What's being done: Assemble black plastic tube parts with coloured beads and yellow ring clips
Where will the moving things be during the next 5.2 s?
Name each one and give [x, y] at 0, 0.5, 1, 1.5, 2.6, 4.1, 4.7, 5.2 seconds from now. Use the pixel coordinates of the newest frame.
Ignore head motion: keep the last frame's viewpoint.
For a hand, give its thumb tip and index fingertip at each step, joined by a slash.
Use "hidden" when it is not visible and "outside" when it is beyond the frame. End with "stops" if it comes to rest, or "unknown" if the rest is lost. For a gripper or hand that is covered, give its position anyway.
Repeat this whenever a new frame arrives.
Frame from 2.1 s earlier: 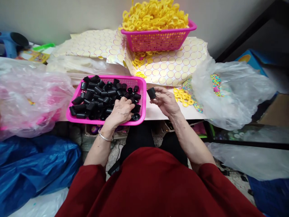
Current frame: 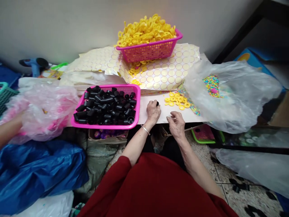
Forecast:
black plastic tube: hidden hidden [129, 108] [192, 132] [197, 139] [194, 138] [188, 134] [173, 119]
black plastic insert: hidden hidden [119, 100] [182, 129] [182, 137] [177, 134] hidden hidden
left hand: [158, 105]/[159, 104] [121, 105]/[120, 107] [127, 100]/[124, 99] [187, 128]/[182, 124] [190, 135]/[185, 134] [181, 137]/[181, 135] [182, 139]/[182, 129] [170, 119]/[170, 112]
right hand: [167, 116]/[168, 112] [148, 117]/[146, 117] [132, 111]/[128, 111] [184, 135]/[187, 128] [188, 142]/[193, 128] [188, 139]/[190, 130] [185, 136]/[186, 128] [178, 122]/[170, 123]

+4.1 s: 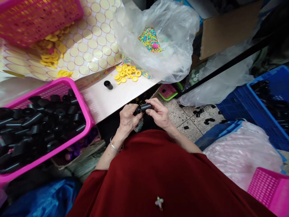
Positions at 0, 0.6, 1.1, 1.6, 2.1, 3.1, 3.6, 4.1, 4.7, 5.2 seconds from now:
black plastic tube: [146, 107] [142, 106] [125, 100] [100, 87] stops
black plastic tube: hidden hidden hidden hidden hidden [78, 100] [113, 98] [129, 92] [134, 92] [131, 98]
black plastic tube: hidden hidden hidden hidden hidden [59, 98] [104, 96] [107, 97] [67, 101] hidden
left hand: [142, 111]/[141, 109] [144, 112]/[140, 103] [126, 100]/[123, 93] [105, 88]/[96, 81] [68, 111]/[61, 104] [52, 95]/[63, 94] [94, 86]/[104, 89] [117, 97]/[105, 93] [79, 103]/[72, 95] [75, 95]/[74, 95]
right hand: [146, 110]/[144, 101] [143, 109]/[141, 100] [132, 99]/[128, 104] [129, 99]/[130, 99] [128, 101]/[129, 103] [107, 104]/[105, 99] [107, 104]/[105, 95] [128, 95]/[134, 90] [132, 97]/[135, 89] [128, 103]/[130, 95]

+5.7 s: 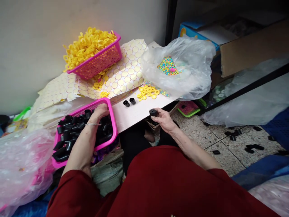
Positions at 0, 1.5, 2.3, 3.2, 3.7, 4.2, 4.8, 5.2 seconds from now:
black plastic tube: [154, 113] [154, 116] [144, 118] [130, 107] stops
black plastic tube: hidden hidden hidden hidden hidden [104, 120] [128, 119] [134, 120]
left hand: [109, 111]/[109, 111] [143, 110]/[141, 113] [145, 116]/[144, 114] [95, 125]/[97, 121] [97, 120]/[92, 116] [96, 124]/[95, 118] [82, 125]/[79, 124] [95, 122]/[90, 118]
right hand: [150, 117]/[151, 111] [151, 119]/[156, 111] [145, 121]/[140, 114] [144, 121]/[143, 119] [138, 121]/[138, 121] [104, 125]/[100, 116] [127, 124]/[125, 116] [131, 124]/[132, 117]

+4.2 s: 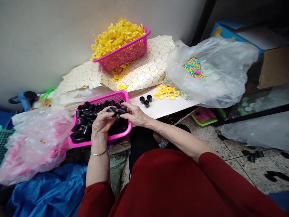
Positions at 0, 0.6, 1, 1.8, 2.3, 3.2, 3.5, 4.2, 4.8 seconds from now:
black plastic tube: [122, 111] [145, 115] [153, 116] [167, 116] [165, 115] [154, 101] stops
black plastic tube: [111, 111] hidden hidden [149, 122] [149, 121] hidden hidden [114, 119] [104, 120]
black plastic insert: hidden hidden hidden hidden hidden hidden hidden [118, 111] [107, 112]
left hand: [115, 114]/[115, 108] [99, 113]/[96, 111] [112, 112]/[108, 107] [153, 110]/[152, 112] [153, 110]/[150, 112] [152, 116]/[149, 109] [124, 117]/[123, 117] [120, 114]/[118, 112] [105, 109]/[105, 111]
right hand: [122, 116]/[118, 107] [144, 120]/[142, 111] [149, 121]/[150, 114] [165, 119]/[168, 112] [163, 118]/[165, 112] [154, 104]/[153, 97] [154, 107]/[153, 102] [136, 117]/[134, 115] [120, 110]/[118, 112]

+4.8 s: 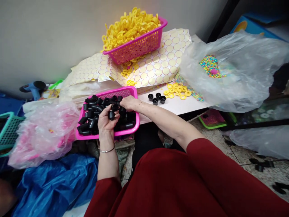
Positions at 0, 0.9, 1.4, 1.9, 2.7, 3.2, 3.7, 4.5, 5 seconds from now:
black plastic tube: [163, 99] [163, 99] [163, 99] [163, 99] [163, 99] [163, 99] [156, 97] [157, 91] [157, 91]
black plastic tube: [112, 115] [148, 117] hidden hidden hidden hidden [151, 101] [152, 96] [152, 96]
black plastic insert: [115, 107] [150, 109] [164, 112] [165, 118] [166, 120] hidden hidden hidden hidden
black plastic tube: hidden [159, 112] [175, 110] [182, 116] [178, 119] [165, 114] [165, 113] [163, 113] [167, 117]
left hand: [113, 104]/[113, 106] [154, 109]/[150, 104] [169, 114]/[165, 106] [173, 122]/[171, 117] [171, 124]/[172, 120] [169, 115]/[167, 109] [155, 101]/[152, 100] [153, 108]/[151, 103] [132, 115]/[134, 113]
right hand: [127, 106]/[125, 107] [157, 116]/[153, 108] [168, 113]/[170, 104] [177, 121]/[177, 113] [174, 125]/[173, 116] [170, 110]/[161, 112] [156, 99]/[156, 95] [160, 117]/[161, 110] [164, 121]/[166, 114]

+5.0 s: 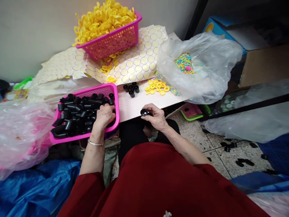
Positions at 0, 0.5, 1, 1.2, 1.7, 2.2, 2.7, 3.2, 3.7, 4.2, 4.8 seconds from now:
black plastic tube: [144, 112] [147, 110] [150, 105] [157, 106] [154, 109] [148, 107] [135, 91] [134, 94] stops
black plastic insert: hidden [106, 108] [139, 105] [144, 108] [146, 113] hidden hidden hidden hidden hidden hidden
black plastic tube: hidden hidden hidden hidden hidden hidden hidden hidden [92, 105] [124, 105] [104, 114]
left hand: [113, 114]/[116, 111] [110, 106]/[109, 105] [137, 102]/[137, 100] [151, 110]/[147, 102] [156, 118]/[152, 109] [150, 115]/[143, 101] [108, 107]/[101, 108] [104, 108]/[101, 102] [93, 105]/[89, 102] [121, 102]/[121, 102] [106, 113]/[104, 111]
right hand: [142, 117]/[144, 110] [143, 115]/[144, 107] [151, 107]/[150, 102] [158, 108]/[158, 103] [153, 112]/[155, 104] [146, 108]/[146, 101] [134, 95]/[133, 89] [114, 106]/[115, 108] [109, 110]/[106, 110] [130, 115]/[133, 106] [134, 117]/[133, 109]

